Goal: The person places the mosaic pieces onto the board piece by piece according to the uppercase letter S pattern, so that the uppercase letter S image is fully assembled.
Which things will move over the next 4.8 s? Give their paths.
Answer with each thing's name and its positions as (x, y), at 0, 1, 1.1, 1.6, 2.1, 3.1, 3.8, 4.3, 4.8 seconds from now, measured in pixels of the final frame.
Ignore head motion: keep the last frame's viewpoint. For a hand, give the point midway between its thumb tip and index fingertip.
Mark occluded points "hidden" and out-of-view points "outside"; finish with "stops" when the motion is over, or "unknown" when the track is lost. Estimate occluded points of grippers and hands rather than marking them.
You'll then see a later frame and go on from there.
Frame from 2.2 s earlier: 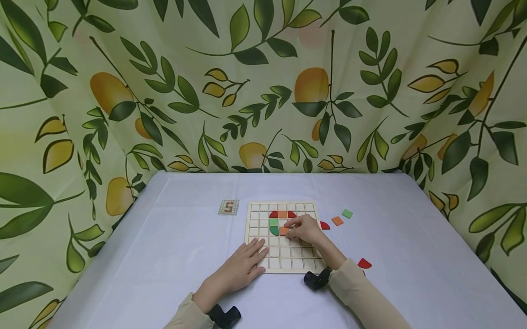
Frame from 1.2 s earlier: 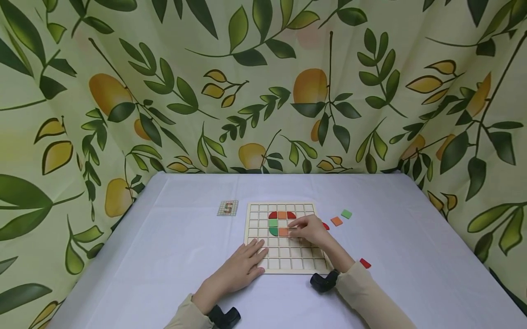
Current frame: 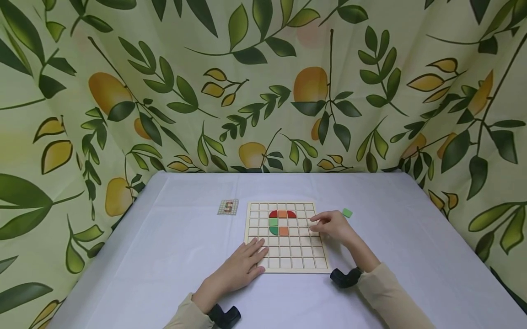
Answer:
red quarter-circle tile: hidden (324, 225) (324, 225) (324, 225) (324, 225) (325, 223) (320, 225) (313, 226) (307, 227)
right hand: (314, 227) (328, 226) (328, 227) (328, 229) (327, 228) (329, 227) (323, 229) (316, 231) (309, 231)

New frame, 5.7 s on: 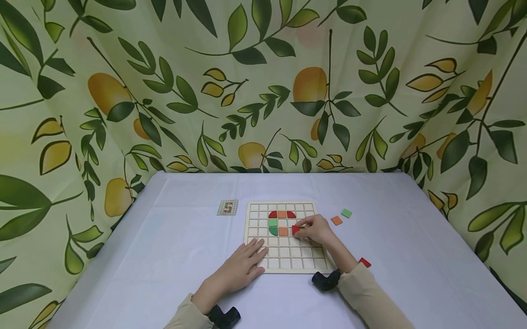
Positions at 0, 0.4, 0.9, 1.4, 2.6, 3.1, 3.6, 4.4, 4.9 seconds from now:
right hand: (297, 233) (295, 233) (295, 234) (295, 234) (313, 225) (328, 220) (339, 217) (353, 216) (355, 217)

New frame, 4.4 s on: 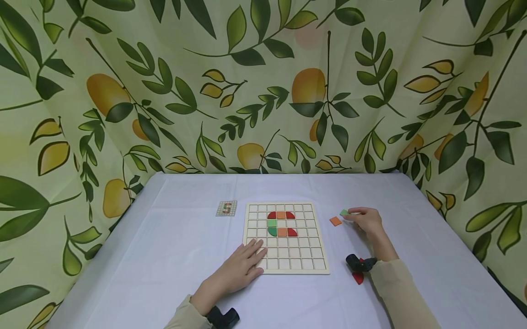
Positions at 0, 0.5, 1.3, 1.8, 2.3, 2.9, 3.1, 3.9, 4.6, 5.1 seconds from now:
light green square tile: (344, 213) (344, 213) (345, 213) (341, 215) (334, 217) (323, 220) (321, 223) (312, 228) (303, 234) (298, 237)
right hand: (352, 216) (353, 217) (353, 219) (349, 219) (342, 220) (330, 224) (328, 226) (318, 231) (309, 237) (303, 241)

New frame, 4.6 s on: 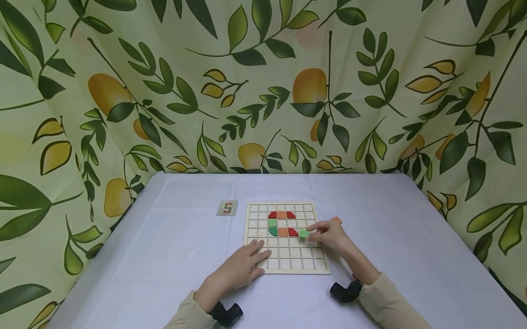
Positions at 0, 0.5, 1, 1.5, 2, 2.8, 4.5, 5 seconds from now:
light green square tile: (304, 234) (298, 237) (295, 240) stops
right hand: (310, 237) (304, 241) (301, 243) (299, 243) (299, 244) (300, 243) (342, 253) (358, 260)

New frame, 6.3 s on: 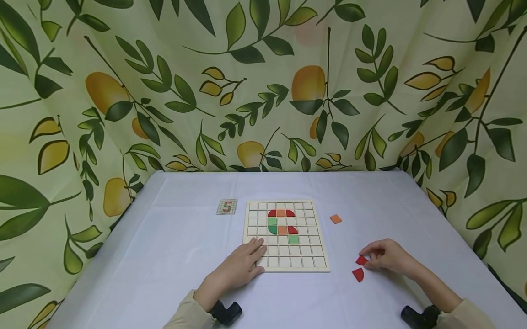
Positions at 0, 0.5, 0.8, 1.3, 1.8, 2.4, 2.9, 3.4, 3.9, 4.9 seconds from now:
red quarter-circle tile: (361, 260) (359, 258) (355, 256) (344, 256) (334, 255) (326, 255) (317, 254) (312, 254) (307, 253) (299, 251)
right hand: (367, 265) (364, 262) (359, 260) (348, 260) (338, 258) (329, 258) (322, 257) (315, 256) (310, 255) (302, 254)

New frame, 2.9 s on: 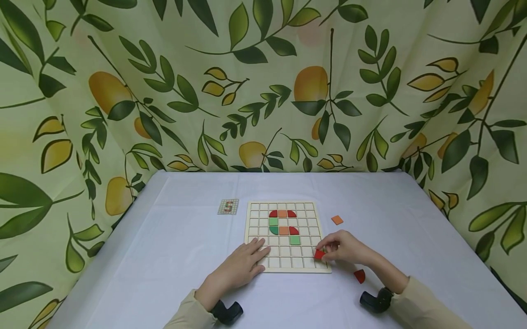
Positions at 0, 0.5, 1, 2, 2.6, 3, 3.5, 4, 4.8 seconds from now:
red quarter-circle tile: (319, 255) (313, 255) (309, 253) (301, 251) (298, 251) stops
right hand: (323, 258) (316, 257) (311, 256) (304, 255) (300, 254) (299, 254) (299, 254) (297, 253) (303, 245)

